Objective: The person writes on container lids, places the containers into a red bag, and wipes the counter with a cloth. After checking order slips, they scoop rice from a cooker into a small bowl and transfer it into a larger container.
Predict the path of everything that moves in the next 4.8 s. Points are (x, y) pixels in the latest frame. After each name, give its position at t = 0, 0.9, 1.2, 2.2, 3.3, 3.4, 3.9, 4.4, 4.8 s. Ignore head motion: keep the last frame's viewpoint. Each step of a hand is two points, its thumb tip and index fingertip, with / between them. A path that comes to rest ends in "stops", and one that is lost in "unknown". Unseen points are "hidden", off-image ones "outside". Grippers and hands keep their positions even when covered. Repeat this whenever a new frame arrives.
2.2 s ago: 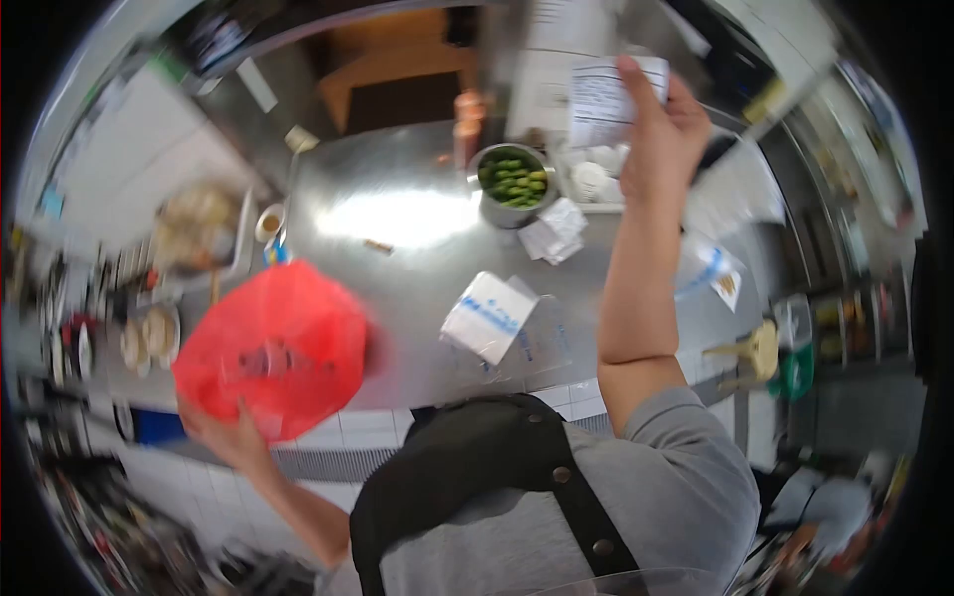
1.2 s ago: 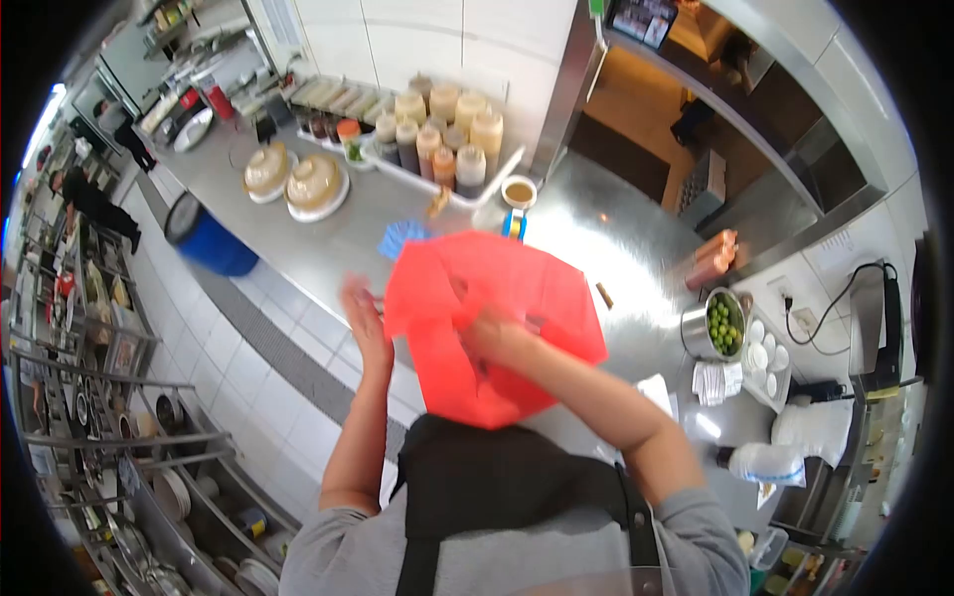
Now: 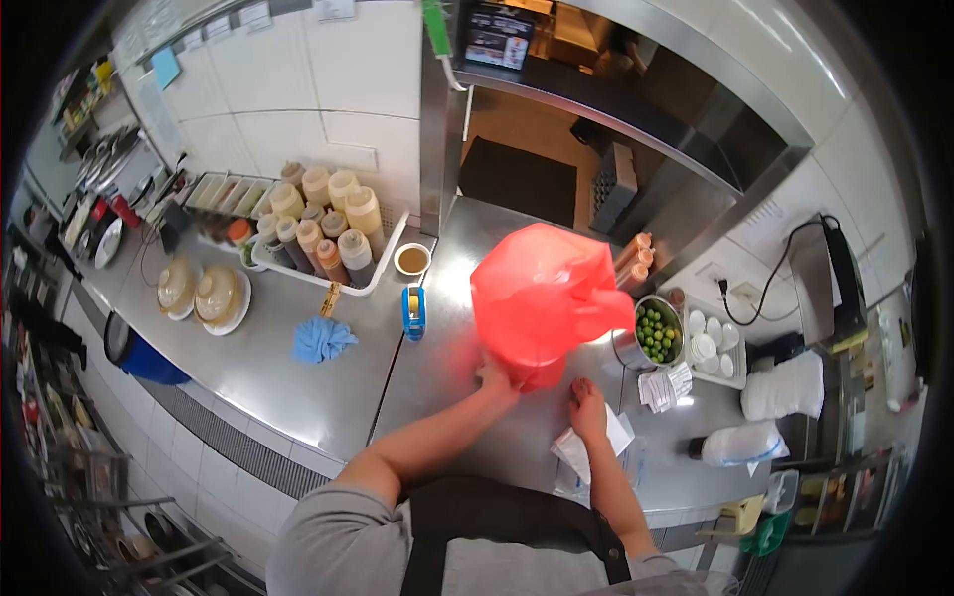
red plastic bag: (544, 302) (563, 257) stops
blue cloth: (322, 340) (322, 340) (319, 336) (423, 415) stops
blue tape dispenser: (413, 311) (413, 311) (413, 311) (413, 311) (505, 353) (529, 366) (607, 371) (607, 381) (607, 381)
wooden clothespin: (574, 393) (546, 405) (535, 409) (418, 349) (326, 301) hidden hidden hidden hidden
left hand: (482, 339)/(499, 342) (444, 395)/(437, 388) (325, 342)/(310, 328) (423, 363)/(430, 350) (321, 297)/(323, 302) (311, 303)/(311, 302) (254, 492)/(178, 392) unknown
right hand: (572, 406)/(575, 385) (579, 394)/(577, 380) (531, 414)/(524, 389) (444, 359)/(437, 359) (500, 376)/(495, 357) (520, 389)/(518, 370) (585, 394)/(589, 378) (562, 448)/(559, 437) (577, 467)/(574, 461)

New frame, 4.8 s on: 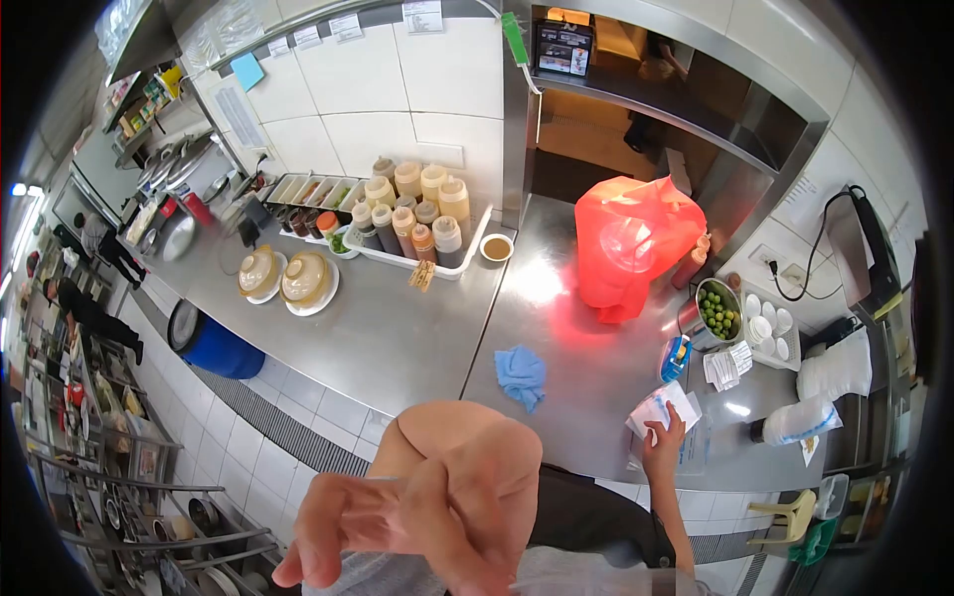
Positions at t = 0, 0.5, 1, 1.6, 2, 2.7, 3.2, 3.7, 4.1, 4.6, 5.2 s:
blue cloth: (520, 375) (520, 375) (566, 392) (579, 391) (578, 390) (571, 398) (568, 396) (570, 384) stops
white order slip: (423, 16) (423, 16) (423, 16) (423, 16) (423, 16) (423, 16) (423, 16) (423, 16) (452, 8) (468, 17) (468, 17)
white order slip: (346, 27) (346, 27) (346, 27) (346, 27) (346, 27) (346, 27) (346, 27) (346, 27) (346, 27) (341, 28) (418, 11)
left hand: (548, 584)/(281, 564) (583, 374)/(572, 327) (563, 428)/(573, 400) (581, 425)/(590, 393) (576, 419)/(581, 386) (572, 415)/(568, 383) (443, 251)/(427, 220) (384, 57)/(370, 29) (466, 45)/(433, 10) (388, 15)/(338, 12) (436, 34)/(396, 9)
right hand: (652, 434)/(649, 427) (615, 423)/(614, 415) (574, 416)/(583, 390) (596, 405)/(599, 402) (588, 404)/(592, 393) (585, 398)/(584, 384) (588, 388)/(591, 376) (566, 401)/(584, 399) (554, 393)/(576, 396) stops

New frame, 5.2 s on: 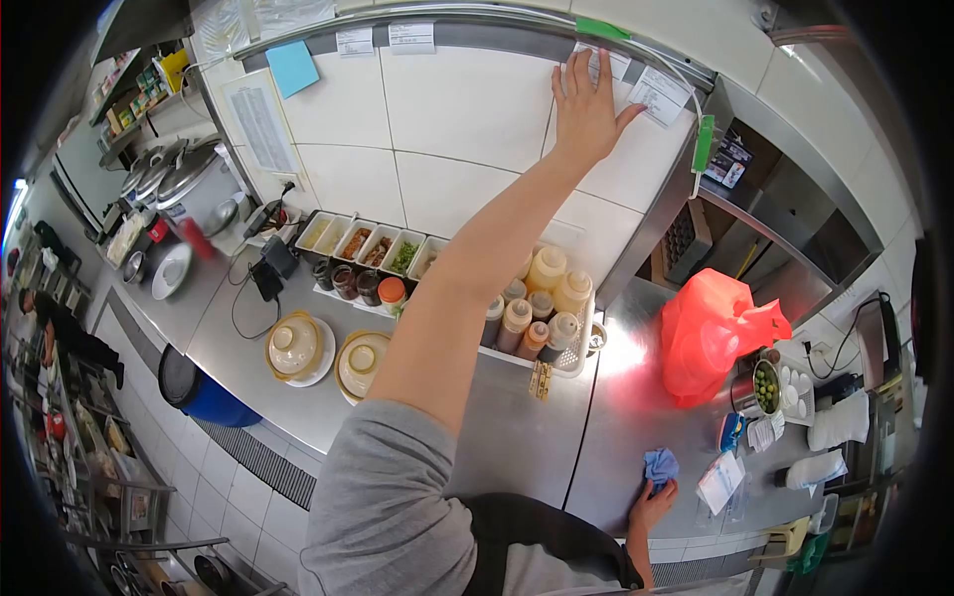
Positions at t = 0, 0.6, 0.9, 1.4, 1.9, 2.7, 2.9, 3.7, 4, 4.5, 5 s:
white order slip: (411, 37) (415, 39) (501, 43) (529, 47) (529, 47) (529, 47) hidden hidden hidden hidden hidden
white order slip: (355, 40) (355, 40) (355, 40) (353, 40) (387, 38) (475, 43) hidden hidden hidden hidden hidden
left hand: (642, 113)/(600, 55) (503, 38)/(430, 29) (590, 78)/(520, 43) (431, 15)/(367, 30) unknown
right hand: (653, 481)/(670, 480) (652, 482)/(669, 479) (653, 482)/(670, 480) (653, 481)/(670, 479) (652, 482)/(671, 479) (623, 501)/(647, 482) (559, 543)/(557, 526) outside outside outside outside

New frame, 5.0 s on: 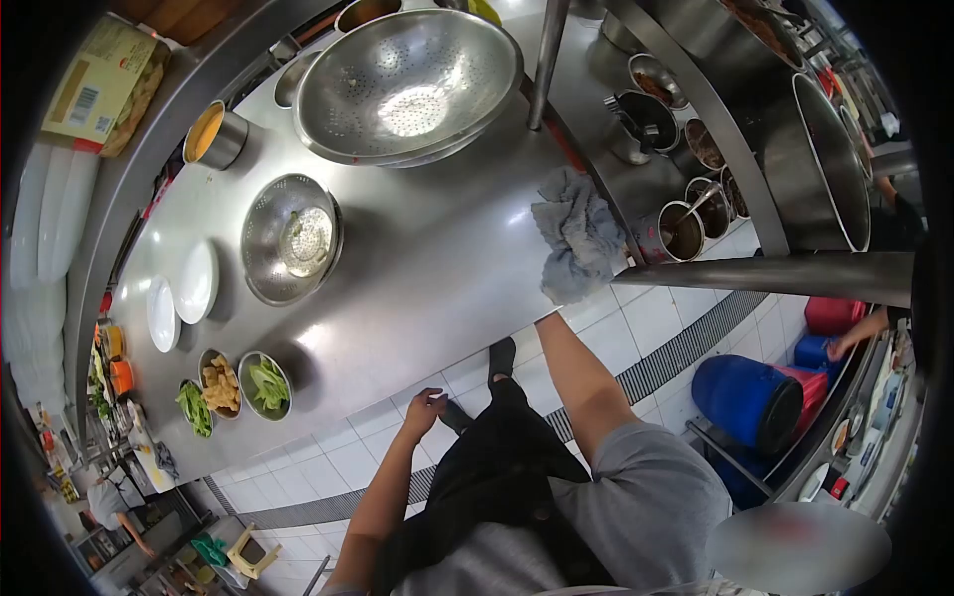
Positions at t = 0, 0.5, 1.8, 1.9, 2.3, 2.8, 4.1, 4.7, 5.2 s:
large white plate: hidden (499, 372) (541, 371) (575, 410) (691, 488) (750, 543) (773, 528) stops
large white plate: hidden hidden (451, 420) (464, 418) (563, 388) (703, 361) (711, 348) (541, 388) hidden
left hand: (446, 396)/(443, 391) (456, 364)/(458, 357) (430, 433)/(426, 417) (446, 425)/(443, 410) (556, 386)/(547, 376) (696, 357)/(685, 354) (702, 347)/(693, 338) (526, 417)/(518, 412) (499, 311)/(488, 302)
right hand: (548, 261)/(554, 258) (540, 352)/(542, 349) (561, 403)/(561, 386) (585, 444)/(588, 426) (666, 515)/(672, 501) (738, 549)/(735, 547) (763, 519)/(764, 522) (719, 475)/(734, 478) (686, 496)/(691, 494)

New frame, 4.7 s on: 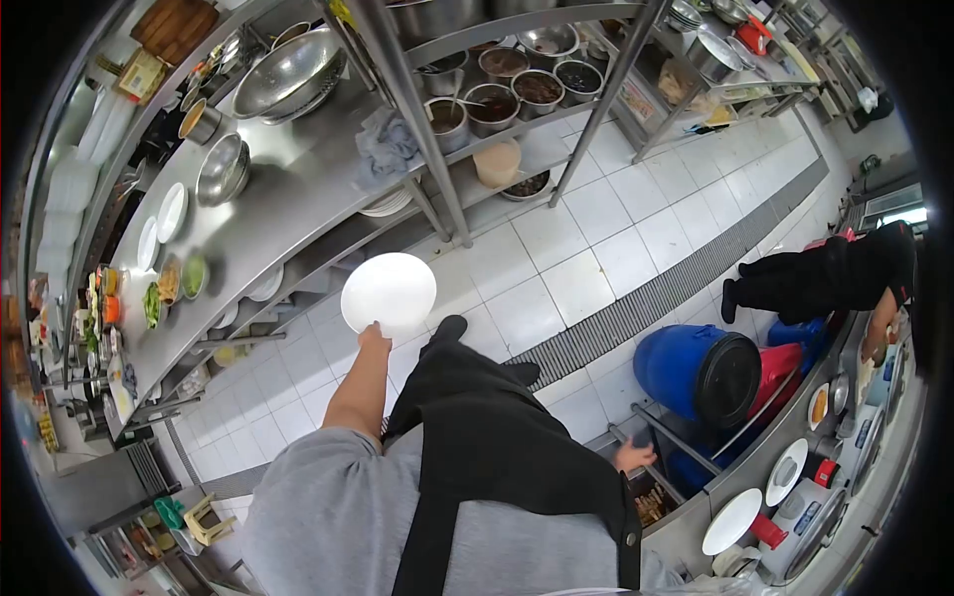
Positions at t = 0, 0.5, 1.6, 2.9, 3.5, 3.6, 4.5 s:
left hand: (371, 318)/(371, 320) (373, 242)/(367, 236) (429, 274)/(426, 276) (523, 382)/(517, 375) (532, 470)/(537, 466) (537, 463)/(541, 458) (549, 449)/(551, 445)
right hand: (631, 435)/(655, 442) (561, 439)/(574, 441) (437, 550)/(422, 560) (462, 538)/(460, 537) (431, 541)/(432, 537) (450, 535)/(454, 531) (465, 536)/(471, 531)

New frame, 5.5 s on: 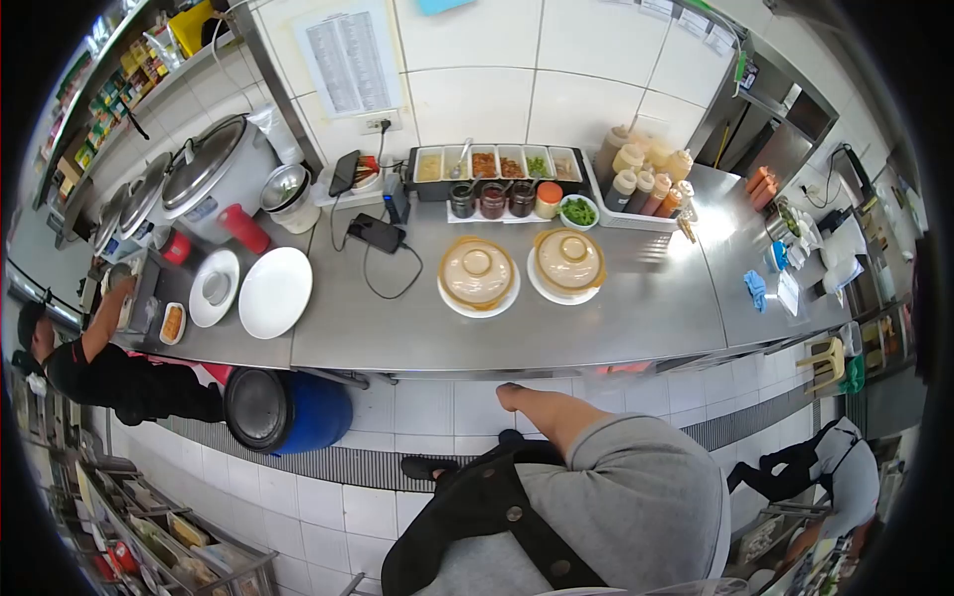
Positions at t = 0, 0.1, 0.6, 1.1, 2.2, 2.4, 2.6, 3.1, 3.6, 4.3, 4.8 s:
large white plate: (274, 292) (274, 292) (274, 292) (261, 299) (255, 297) (255, 297) (255, 297) (255, 298) (265, 294) stops
small white bowl: hidden hidden hidden (249, 166) (251, 162) (223, 205) (277, 253) (323, 255) (305, 251) (314, 256) (314, 256)
white dish with fried food: (173, 322) (173, 322) (173, 322) (173, 322) (173, 322) (173, 322) (173, 322) (173, 322) (173, 323) (242, 326) (483, 308)
left hand: (413, 526)/(411, 522) (401, 526)/(399, 522) (332, 536)/(329, 532) (328, 532)/(328, 529) (235, 431)/(240, 431) (227, 377)/(234, 378) (236, 341)/(244, 347) (235, 321)/(248, 333) (189, 335)/(183, 351) (230, 352)/(237, 338) (394, 349)/(411, 329)
right hand: (511, 404)/(509, 403) (498, 416)/(499, 415) (313, 307)/(319, 307) (287, 264)/(299, 257) (247, 164)/(255, 157) (216, 201)/(220, 201) (265, 252)/(270, 248) (310, 277)/(310, 271) (281, 276)/(283, 269) (265, 344)/(275, 336) (509, 342)/(512, 327)

